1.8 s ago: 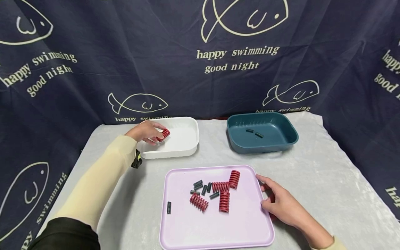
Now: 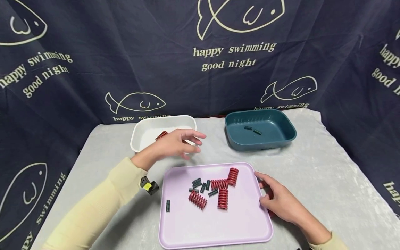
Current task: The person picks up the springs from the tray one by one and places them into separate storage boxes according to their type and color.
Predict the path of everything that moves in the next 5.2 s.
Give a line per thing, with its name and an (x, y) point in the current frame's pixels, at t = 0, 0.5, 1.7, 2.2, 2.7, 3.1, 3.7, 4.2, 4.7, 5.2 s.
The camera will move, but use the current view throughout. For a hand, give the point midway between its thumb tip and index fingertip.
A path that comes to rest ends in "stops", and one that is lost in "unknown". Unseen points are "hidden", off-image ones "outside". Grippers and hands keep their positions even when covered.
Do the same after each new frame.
large red spring: (219, 184) (219, 184) (222, 185) (218, 183) (214, 175) (207, 164) (181, 142) (173, 136) (175, 131) (174, 135)
left hand: (206, 145) (220, 168) (227, 187) (224, 183) (220, 175) (212, 163) (188, 140) (180, 134) (183, 130) (182, 134)

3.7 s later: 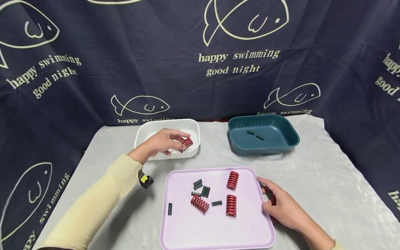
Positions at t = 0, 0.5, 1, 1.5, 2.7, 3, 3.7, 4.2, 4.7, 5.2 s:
large red spring: (186, 144) (178, 138) (180, 133) (179, 138) (189, 144) stops
left hand: (191, 143) (184, 137) (186, 133) (185, 137) (180, 127) (176, 130) (182, 155) (199, 162) (220, 170) (236, 175)

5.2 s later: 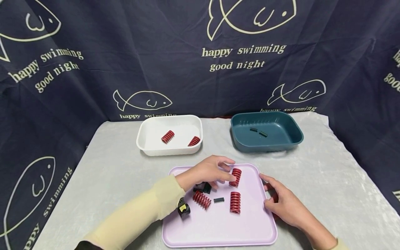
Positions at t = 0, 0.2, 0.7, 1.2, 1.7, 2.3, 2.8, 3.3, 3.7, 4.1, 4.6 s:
large red spring: (235, 177) (235, 177) (235, 178) (230, 178) (221, 166) (198, 145) (184, 135) (171, 128) (164, 129) (162, 132) (163, 135)
left hand: (239, 172) (243, 173) (243, 177) (237, 178) (226, 165) (203, 143) (187, 132) (175, 125) (168, 127) (166, 131) (165, 134)

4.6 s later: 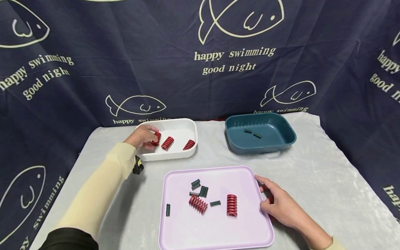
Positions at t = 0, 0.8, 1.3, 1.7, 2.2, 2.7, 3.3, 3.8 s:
large red spring: (156, 139) (176, 139) stops
left hand: (160, 137) (162, 134) (165, 150) (164, 159) (163, 177) (167, 193) stops
right hand: (262, 191) (262, 192) (262, 191) (262, 192) (262, 191) (262, 191) (259, 182) (241, 171)

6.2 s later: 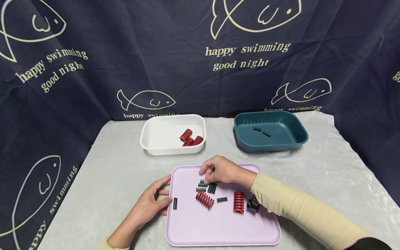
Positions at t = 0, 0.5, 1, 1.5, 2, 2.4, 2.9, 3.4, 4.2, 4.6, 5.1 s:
small dark green spring: (204, 181) (204, 180) (206, 173) (213, 161) (225, 143) (239, 130) (249, 126) (258, 131) stops
right hand: (207, 181) (208, 180) (210, 173) (218, 160) (229, 142) (242, 129) (253, 124) (260, 130) (261, 125) (245, 131) (222, 155)

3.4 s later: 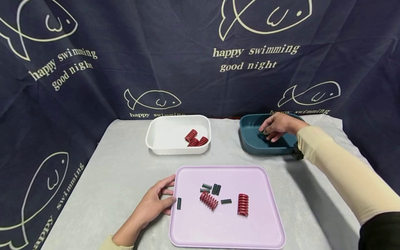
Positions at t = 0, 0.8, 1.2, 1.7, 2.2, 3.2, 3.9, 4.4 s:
right hand: (266, 132) (267, 128) (251, 133) (227, 156) (214, 174) (208, 185) (211, 185) (213, 183)

